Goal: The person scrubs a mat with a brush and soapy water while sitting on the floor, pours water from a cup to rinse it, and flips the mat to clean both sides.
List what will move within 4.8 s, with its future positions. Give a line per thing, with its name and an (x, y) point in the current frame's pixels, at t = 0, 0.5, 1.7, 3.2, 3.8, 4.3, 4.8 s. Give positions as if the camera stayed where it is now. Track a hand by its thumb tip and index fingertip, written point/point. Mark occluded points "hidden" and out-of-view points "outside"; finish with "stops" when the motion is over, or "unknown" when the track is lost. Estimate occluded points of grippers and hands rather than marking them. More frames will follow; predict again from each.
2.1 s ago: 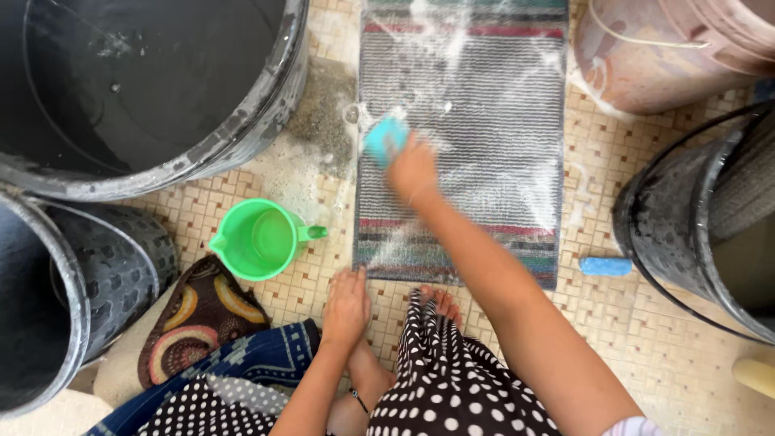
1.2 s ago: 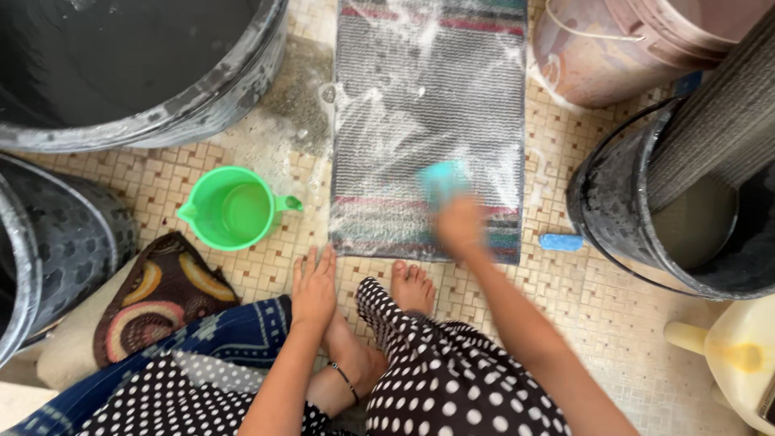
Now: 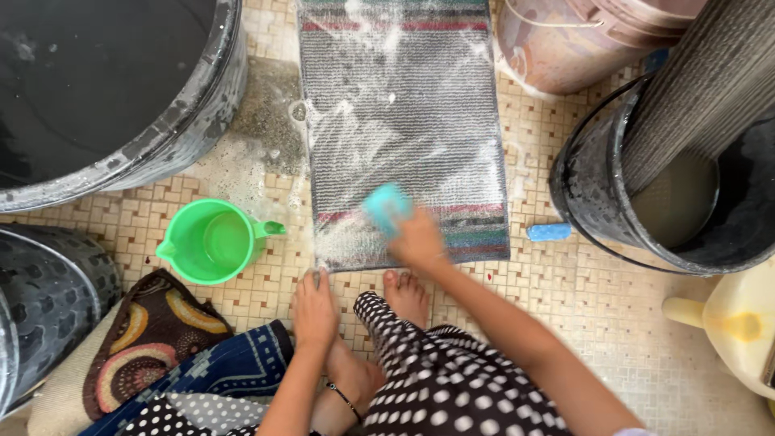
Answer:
grey striped mat: (401, 124) (396, 111) (388, 104) (381, 95) (363, 99) (356, 117) (350, 121)
turquoise scrub brush: (390, 212) (461, 179) (478, 201) (466, 188) (412, 205) (394, 191) (376, 223)
left hand: (329, 291)/(319, 269) (332, 249)/(320, 250) (325, 249)/(320, 251) (296, 212)/(279, 217) (350, 241)/(343, 253) (313, 252)/(307, 265) (310, 254)/(306, 263)
right hand: (397, 250)/(391, 212) (457, 202)/(460, 168) (464, 225)/(475, 193) (453, 213)/(469, 182) (399, 234)/(414, 197) (414, 215)/(395, 201) (390, 235)/(395, 224)

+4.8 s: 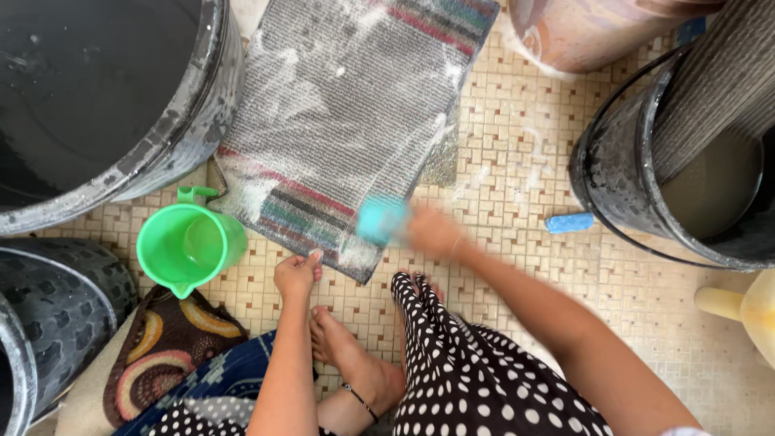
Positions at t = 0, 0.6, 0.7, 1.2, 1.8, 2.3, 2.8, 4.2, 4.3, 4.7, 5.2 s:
grey striped mat: (354, 115) (349, 118) (349, 118) (350, 117) (350, 115) (352, 115) (351, 114) (368, 114) (359, 120) (371, 117) (371, 117)
turquoise scrub brush: (384, 220) (406, 184) (434, 145) (438, 144) (444, 132) (389, 199) (358, 267) (450, 149) (440, 145) (381, 199) (456, 149)
left hand: (318, 252)/(314, 261) (317, 255)/(313, 269) (318, 255)/(314, 268) (317, 255)/(312, 269) (317, 254)/(313, 268) (318, 253)/(314, 267) (318, 254)/(313, 269) (364, 261)/(363, 274) (351, 259)/(353, 271) (333, 279)/(323, 245) (324, 282)/(324, 247)
right hand: (398, 232)/(403, 220) (411, 203)/(416, 182) (435, 181)/(430, 148) (437, 179)/(433, 149) (439, 168)/(436, 136) (407, 218)/(393, 205) (375, 269)/(374, 241) (462, 130)/(474, 124) (434, 157)/(456, 125) (384, 216)/(391, 210) (439, 162)/(471, 152)

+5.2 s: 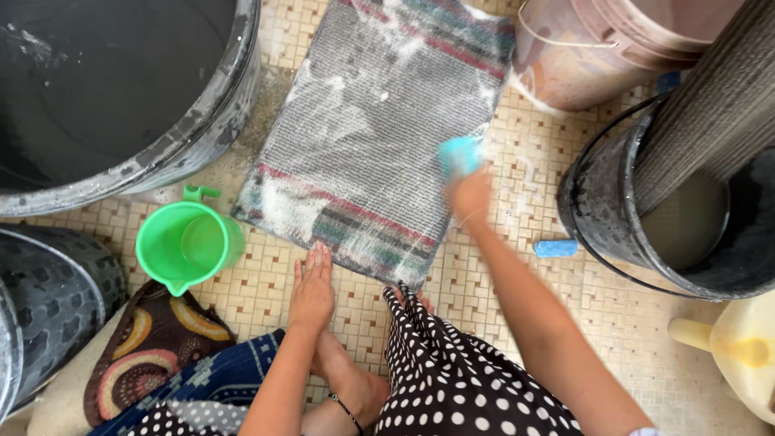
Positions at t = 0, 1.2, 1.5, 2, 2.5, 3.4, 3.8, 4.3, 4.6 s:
grey striped mat: (379, 131) (379, 131) (379, 131) (379, 131) (379, 131) (391, 114) (393, 100) (397, 110) (395, 110)
turquoise scrub brush: (461, 162) (439, 175) (411, 204) (356, 250) (346, 212) (418, 222) (466, 179) (377, 230) (479, 199)
left hand: (323, 282)/(325, 247) (319, 278)/(327, 245) (319, 276)/(328, 245) (320, 279)/(327, 247) (322, 275)/(328, 244) (278, 216)/(252, 199) (316, 237)/(310, 241) (351, 269)/(348, 273) (352, 266)/(350, 270)
right hand: (445, 174)/(475, 166) (435, 188)/(457, 172) (428, 225)/(398, 208) (382, 256)/(359, 240) (368, 226)/(352, 196) (423, 248)/(411, 215) (471, 206)/(458, 173) (389, 237)/(398, 230) (474, 228)/(475, 197)

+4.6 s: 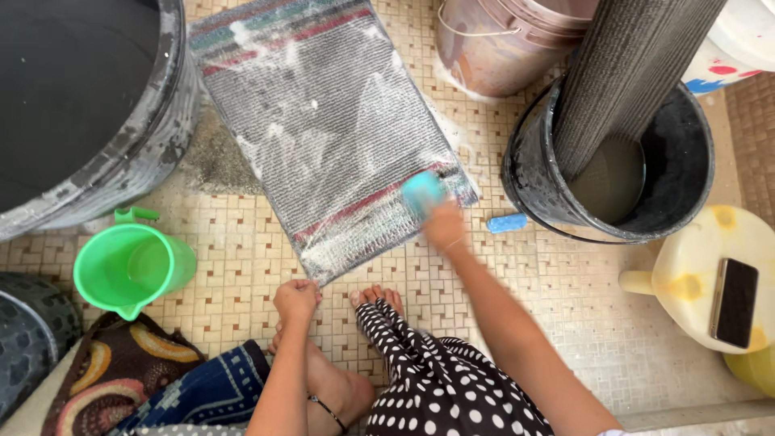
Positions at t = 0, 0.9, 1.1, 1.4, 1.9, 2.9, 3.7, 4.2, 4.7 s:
turquoise scrub brush: (425, 196) (354, 275) (429, 226) (407, 236) (463, 210) (437, 194) (365, 206) (446, 173) (444, 161)
right hand: (425, 223)/(420, 194) (371, 266)/(385, 260) (435, 250)/(421, 227) (413, 250)/(420, 244) (452, 229)/(464, 214) (425, 226)/(426, 195) (375, 232)/(373, 221) (427, 198)/(438, 175) (428, 190)/(433, 154)

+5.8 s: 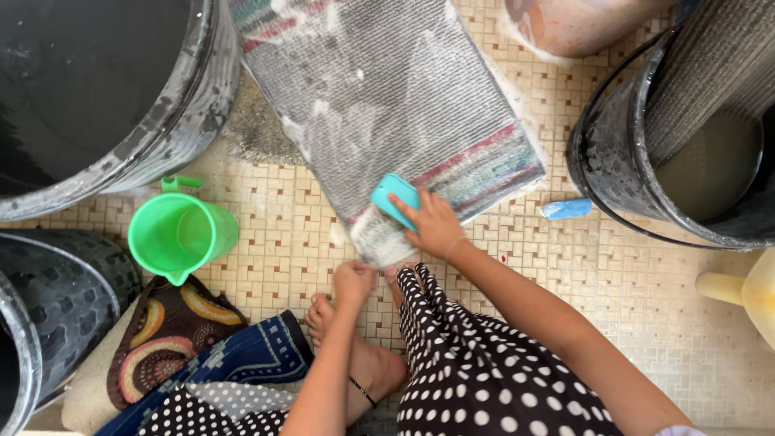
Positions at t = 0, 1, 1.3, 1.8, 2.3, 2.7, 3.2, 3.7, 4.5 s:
grey striped mat: (378, 99) (386, 105) (386, 105) (386, 105) (386, 105) (386, 105) (391, 102) (394, 125) (390, 136)
turquoise scrub brush: (398, 201) (330, 186) (336, 209) (376, 187) (354, 206) (469, 141) (469, 141) (469, 141) (330, 236)
left hand: (372, 265)/(369, 270) (367, 303)/(354, 283) (384, 297)/(389, 272) (381, 301)/(384, 275) (356, 263)/(359, 239) (356, 222)/(338, 220) (355, 220)/(350, 227) (356, 246)/(352, 255) (359, 264)/(353, 269)
right hand: (409, 231)/(390, 195) (365, 214)/(333, 186) (367, 218)/(349, 189) (418, 214)/(392, 189) (394, 220)/(376, 196) (488, 122)/(501, 100) (513, 132)/(530, 123) (526, 148)/(534, 144) (367, 264)/(341, 234)

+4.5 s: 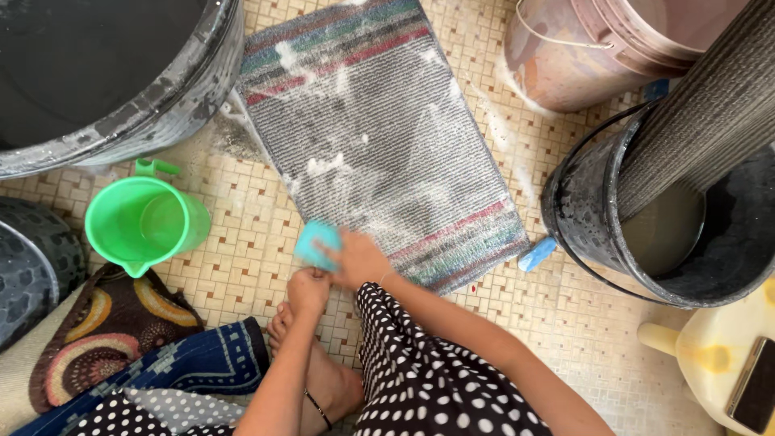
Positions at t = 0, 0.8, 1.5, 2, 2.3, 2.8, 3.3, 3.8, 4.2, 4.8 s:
turquoise scrub brush: (321, 246) (442, 174) (501, 170) (440, 166) (367, 197) (480, 155) (479, 141) (349, 183) (463, 131) (485, 139)
left hand: (334, 274)/(326, 278) (334, 271)/(325, 277) (335, 272)/(327, 278) (334, 271)/(325, 278) (336, 271)/(326, 277) (337, 270)/(328, 277) (334, 269)/(326, 274) (333, 271)/(325, 277) (315, 240)/(304, 242) (308, 225)/(306, 235)
right hand: (343, 275)/(321, 242) (436, 203)/(432, 172) (466, 181)/(484, 159) (430, 190)/(423, 162) (372, 209)/(377, 215) (451, 173)/(469, 159) (446, 165)/(455, 136) (358, 213)/(350, 184) (450, 149)/(481, 121) (474, 147)/(489, 130)

